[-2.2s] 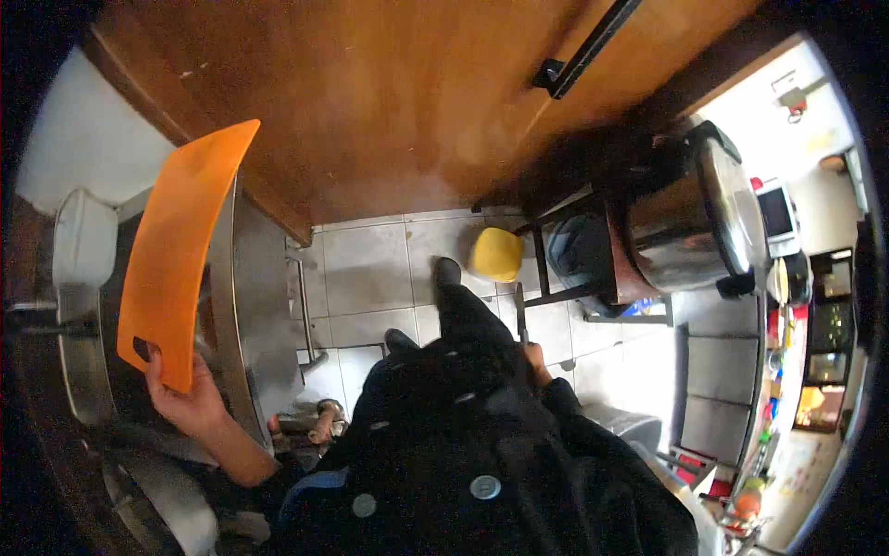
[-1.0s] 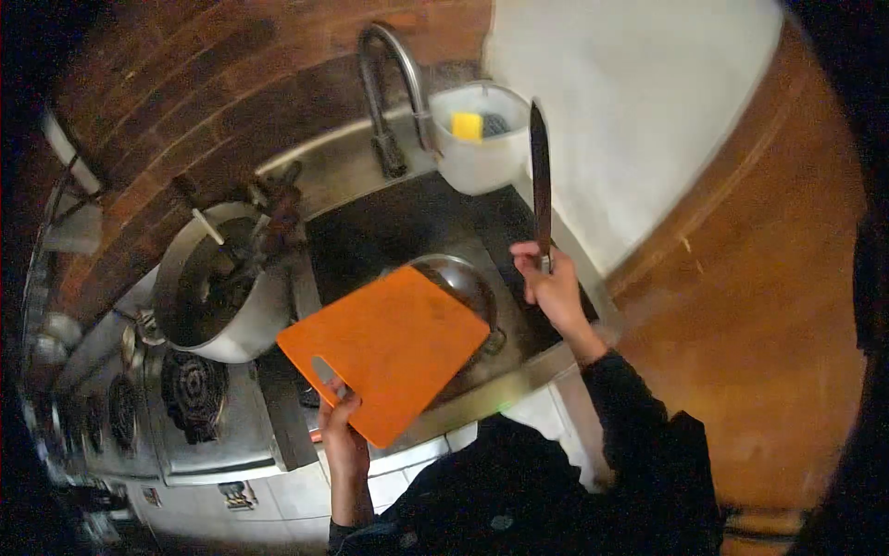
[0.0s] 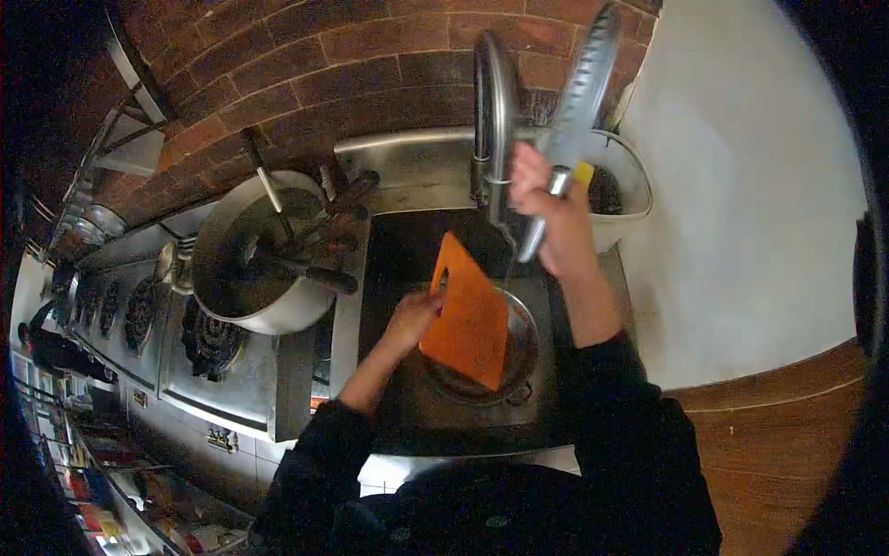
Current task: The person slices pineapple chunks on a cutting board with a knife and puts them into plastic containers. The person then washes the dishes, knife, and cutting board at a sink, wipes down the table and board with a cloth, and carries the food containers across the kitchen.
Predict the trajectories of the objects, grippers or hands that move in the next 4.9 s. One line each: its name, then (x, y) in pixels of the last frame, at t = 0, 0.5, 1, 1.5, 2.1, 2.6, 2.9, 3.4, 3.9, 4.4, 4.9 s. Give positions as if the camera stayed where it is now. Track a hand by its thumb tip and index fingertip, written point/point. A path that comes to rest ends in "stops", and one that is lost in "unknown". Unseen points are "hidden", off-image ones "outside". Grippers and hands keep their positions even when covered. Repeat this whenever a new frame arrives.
orange cutting board: (467, 313) (487, 278) (448, 288) (461, 311) (488, 280) (487, 260) (457, 307) (445, 338) (462, 330) (473, 302) (505, 278)
kitchen knife with steel handle: (572, 125) (554, 284) (482, 301) (492, 306) (483, 307) (497, 309) (490, 320) (480, 321) (437, 328) (481, 323) (548, 265)
left hand: (442, 297)/(443, 307) (462, 246)/(459, 243) (400, 283)/(400, 277) (419, 306)/(420, 297) (452, 266)/(453, 255) (457, 247)/(457, 244) (415, 296)/(416, 287) (395, 337)/(395, 325) (411, 327)/(414, 321) (427, 298)/(426, 287) (469, 250)/(472, 250)
right hand: (519, 200)/(519, 156) (548, 321)/(559, 301) (490, 354)/(489, 335) (493, 340)/(494, 326) (493, 345)/(496, 328) (503, 348)/(498, 336) (487, 347)/(485, 340) (484, 353)/(481, 343) (458, 368)/(458, 349) (497, 369)/(493, 356) (555, 304)/(561, 282)

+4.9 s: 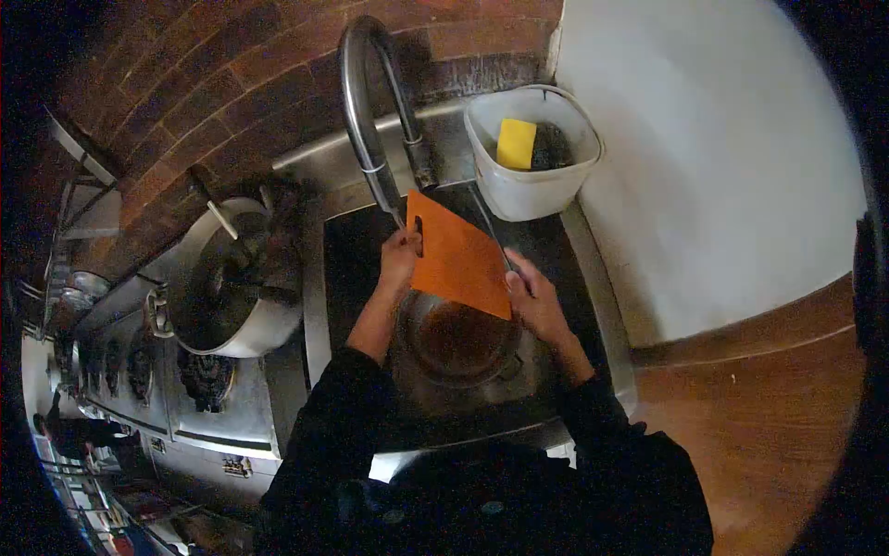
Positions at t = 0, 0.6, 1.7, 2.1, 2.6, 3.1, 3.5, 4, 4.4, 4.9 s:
orange cutting board: (457, 257) (384, 370) (391, 492) (396, 518) (388, 552) outside outside outside outside hidden
kitchen knife with steel handle: (493, 236) (435, 104) (494, 265) (512, 324) (530, 351) outside outside outside outside hidden
metal faucet handle: (422, 167) (430, 176) (412, 209) (412, 209) hidden hidden hidden hidden hidden hidden
left hand: (415, 237)/(419, 236) (376, 380)/(372, 372) (393, 496)/(391, 486) (416, 529)/(401, 530) (408, 554)/outside outside outside outside outside unknown
right hand: (507, 276)/(512, 251) (431, 153)/(427, 150) (542, 352)/(537, 340) (531, 350)/(512, 332) (536, 371)/(516, 356) outside outside outside outside outside

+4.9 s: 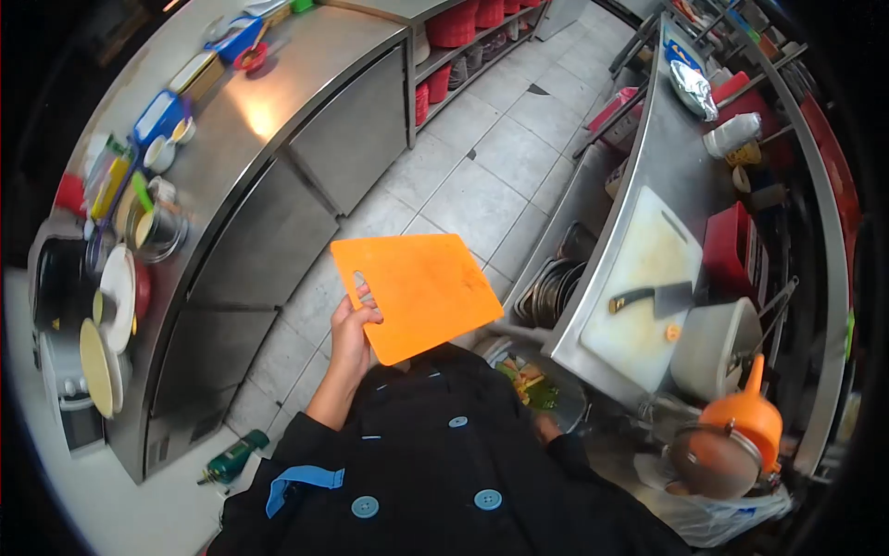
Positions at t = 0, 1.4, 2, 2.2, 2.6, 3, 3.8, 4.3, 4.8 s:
orange cutting board: (414, 292) outside outside outside outside outside outside outside outside
kitchen knife with steel handle: hidden (597, 88) outside outside stops
left hand: (376, 316)/(374, 286) outside outside outside outside outside outside outside outside
right hand: (527, 420)/(528, 422) (601, 77)/(603, 80) outside outside outside outside outside outside outside

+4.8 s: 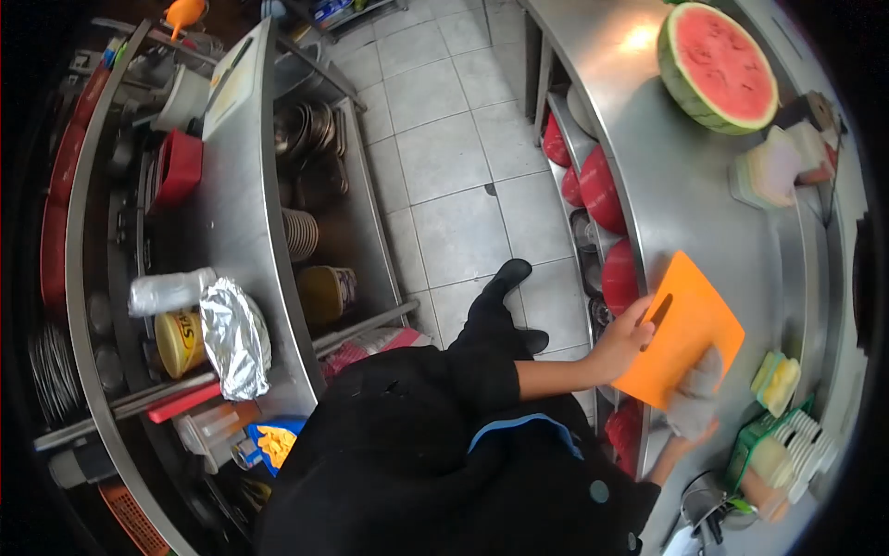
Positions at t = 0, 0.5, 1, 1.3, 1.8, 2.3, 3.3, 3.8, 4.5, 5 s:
orange cutting board: (681, 334) (663, 322) (660, 338) (654, 338) (675, 335) (704, 359) (775, 407) (789, 197) (715, 344) (703, 362)
gray cloth: (696, 395) (660, 377) (710, 419) (671, 384) (651, 353) (681, 372) (671, 465) (675, 284) (752, 302) (699, 299)
left hand: (656, 326)/(662, 296) (632, 331)/(636, 306) (627, 341)/(630, 306) (604, 337)/(623, 300) (622, 338)/(630, 338) (630, 366)/(634, 373) (772, 337)/(784, 344) (770, 58)/(752, 39) (698, 285)/(705, 264) (696, 296)/(703, 272)
right hand: (708, 402)/(711, 395) (655, 359)/(674, 338) (717, 421)/(730, 416) (695, 401)/(711, 378) (665, 363)/(691, 345) (705, 369)/(723, 362) (657, 473)/(677, 486) (688, 301)/(705, 291) (721, 341)/(748, 327) (681, 347)/(712, 327)

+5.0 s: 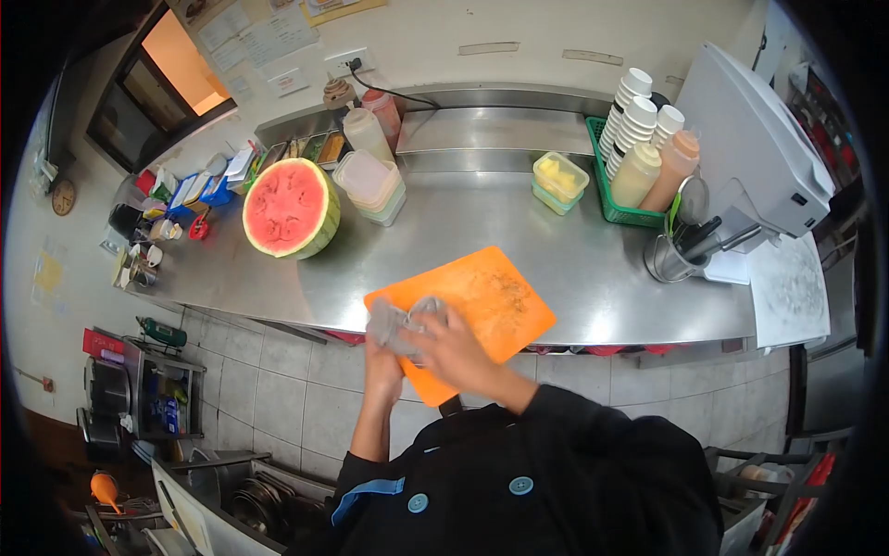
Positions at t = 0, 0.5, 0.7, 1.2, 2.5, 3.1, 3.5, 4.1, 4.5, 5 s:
orange cutting board: (464, 317) (458, 315) (488, 275) (485, 302) (469, 280) (461, 50) (492, 74) stops
gray cloth: (401, 324) (469, 302) (530, 195) (509, 252) (455, 329) (563, 268) (564, 274) (596, 296) (703, 311) (711, 377)
green containers of pineapple chunks: (560, 182) (560, 182) (560, 182) (560, 182) (560, 182) (560, 182) (560, 182) (560, 182) (565, 188) (538, 243)
left hand: (395, 329)/(388, 313) (408, 309)/(400, 283) (446, 317)/(447, 303) (431, 313)/(429, 298) (422, 282)/(422, 277) (456, 10)/(459, 11) (498, 53)/(506, 39) (517, 163)/(515, 156) (543, 184)/(543, 179) (525, 270)/(508, 242)
right hand: (436, 343)/(419, 319) (501, 334)/(482, 308) (535, 233)/(546, 197) (508, 271)/(512, 253) (528, 339)/(513, 313) (570, 273)/(571, 247) (566, 277)/(572, 246) (608, 309)/(609, 288) (713, 327)/(722, 312) (718, 358)/(720, 360)

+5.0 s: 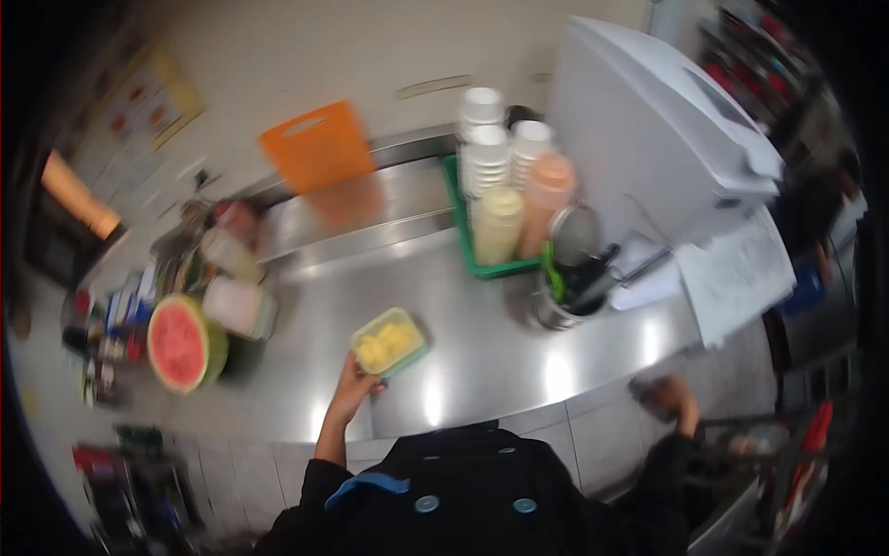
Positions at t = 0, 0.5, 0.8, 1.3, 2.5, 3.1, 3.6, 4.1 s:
gray cloth: (653, 396) (486, 317) (495, 323) (495, 323) (495, 323) hidden hidden hidden
green containers of pineapple chunks: (388, 343) (367, 367) (359, 388) (374, 385) (684, 476) (736, 457) (770, 409) (800, 366)
stack of containers with pink lid: (240, 307) (240, 307) (240, 307) (240, 307) (665, 393) (746, 310) (765, 273) (777, 255)
left hand: (381, 374)/(362, 344) (381, 394)/(354, 357) (365, 414)/(345, 375) (249, 340)/(239, 336) (648, 410)/(646, 394) (745, 316)/(727, 311) (766, 278)/(750, 272) (780, 260)/(766, 256)
right hand: (647, 393)/(652, 391) (457, 373)/(457, 333) (386, 380)/(390, 364) (402, 392)/(390, 379) (686, 490)/(678, 474) (733, 473)/(727, 463) (771, 424)/(762, 416) (801, 379)/(793, 376)

